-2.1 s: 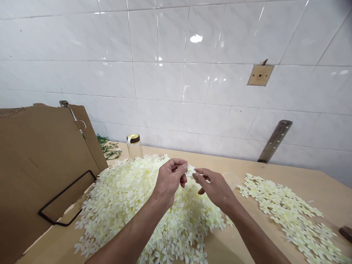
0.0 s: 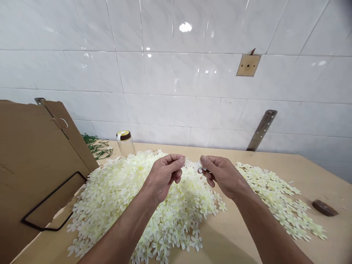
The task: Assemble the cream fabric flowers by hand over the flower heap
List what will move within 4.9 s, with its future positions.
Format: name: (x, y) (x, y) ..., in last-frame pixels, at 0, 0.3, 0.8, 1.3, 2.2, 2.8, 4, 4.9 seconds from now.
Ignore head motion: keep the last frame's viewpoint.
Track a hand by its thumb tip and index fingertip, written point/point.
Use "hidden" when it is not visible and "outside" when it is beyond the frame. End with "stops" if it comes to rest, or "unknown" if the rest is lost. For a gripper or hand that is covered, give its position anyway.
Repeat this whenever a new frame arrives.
cream fabric flower: (201, 169) (211, 176) (220, 192) (218, 195) (220, 192) (221, 190) (288, 220) hidden
left hand: (187, 160)/(184, 161) (187, 160)/(184, 161) (192, 168)/(188, 167) (188, 167)/(185, 166) (187, 165)/(187, 162) (217, 189)/(218, 190) outside (263, 209)/(270, 209)
right hand: (202, 156)/(207, 174) (213, 166)/(216, 183) (225, 183)/(227, 199) (221, 189)/(225, 206) (225, 185)/(226, 200) (226, 186)/(220, 200) (290, 220)/(289, 217) (306, 215)/(305, 224)

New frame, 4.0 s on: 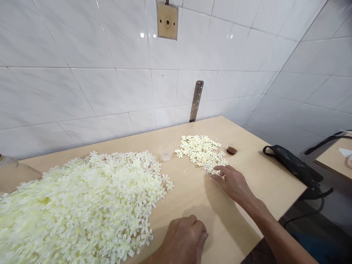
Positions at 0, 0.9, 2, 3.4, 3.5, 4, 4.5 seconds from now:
cream fabric flower: hidden (218, 172) (200, 165) (179, 192) (179, 193) (182, 196) (186, 202)
left hand: (202, 232)/(204, 237) (198, 174)/(203, 171) (201, 163)/(199, 168) (178, 188)/(178, 197) (178, 189)/(178, 197) (180, 192)/(180, 194) (185, 193)/(184, 200)
right hand: (215, 173)/(215, 170) (221, 167)/(222, 171) (202, 167)/(200, 164) (181, 196)/(178, 200) (181, 195)/(180, 203) (184, 199)/(177, 201) (188, 203)/(190, 215)

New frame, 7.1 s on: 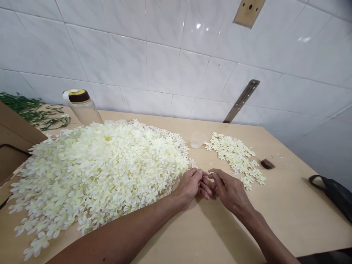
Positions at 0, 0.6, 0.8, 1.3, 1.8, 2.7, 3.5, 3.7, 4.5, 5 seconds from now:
cream fabric flower: (210, 175) (218, 174) (222, 173) (230, 171) (222, 171) (210, 180) hidden hidden (227, 173) (221, 173)
left hand: (202, 170)/(207, 176) (204, 170)/(207, 176) (205, 170)/(208, 177) (207, 171)/(209, 178) (209, 171)/(210, 179) (214, 174)/(210, 184) (209, 177)/(208, 181) stops
right hand: (214, 175)/(210, 178) (231, 172)/(224, 181) (226, 170)/(222, 177) (231, 167)/(229, 177) (222, 172)/(220, 173) (213, 176)/(208, 178) (218, 176)/(213, 176) (219, 174)/(215, 181) (224, 174)/(220, 169) (223, 169)/(219, 174)

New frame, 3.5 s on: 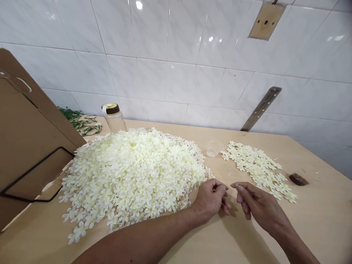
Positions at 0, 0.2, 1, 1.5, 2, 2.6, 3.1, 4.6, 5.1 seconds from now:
cream fabric flower: hidden hidden (248, 185) (242, 185) (244, 187) (246, 190) (240, 186) (232, 191) (232, 194)
right hand: (239, 187)/(232, 187) (240, 185)/(235, 193) (245, 186)/(240, 181) (244, 180)/(239, 186) (242, 179)/(236, 187) (249, 183)/(244, 196) (240, 189)/(235, 180) (235, 194)/(230, 188) (244, 189)/(245, 191)

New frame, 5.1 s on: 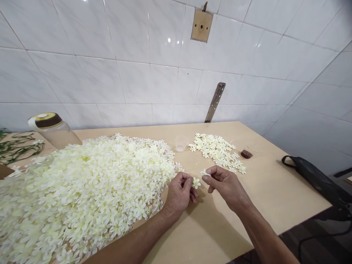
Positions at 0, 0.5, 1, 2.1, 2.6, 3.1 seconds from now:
cream fabric flower: (196, 183) (199, 189) (199, 192) (217, 223) (199, 187) (197, 184)
cream fabric flower: (204, 173) (198, 169) (174, 167) (177, 179) hidden hidden
left hand: (195, 176)/(192, 183) (196, 182)/(195, 187) (196, 185)/(195, 189) (216, 216)/(223, 221) (197, 185)/(198, 185) (195, 181)/(195, 182)
right hand: (203, 176)/(206, 177) (195, 173)/(200, 175) (175, 167)/(177, 167) (180, 179)/(180, 182) (251, 153)/(257, 153) (242, 151)/(250, 152)

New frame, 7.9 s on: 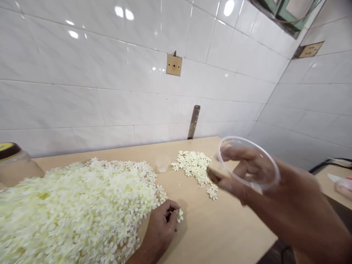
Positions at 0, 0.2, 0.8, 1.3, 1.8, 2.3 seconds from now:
clear plastic cup of brown drink: (242, 167) (240, 159) (232, 175) (229, 176) stops
cream fabric flower: (180, 216) (181, 216) (181, 215) (173, 198) (144, 195) (143, 197)
left hand: (182, 227)/(181, 228) (181, 210)/(181, 212) (181, 210)/(181, 213) (171, 194)/(171, 195) (144, 192)/(144, 193) (141, 193)/(144, 199)
right hand: (224, 186)/(224, 163) (231, 164)/(236, 160) (228, 177)/(235, 176) (195, 192)/(192, 193) (142, 199)/(146, 204) (144, 193)/(147, 206)

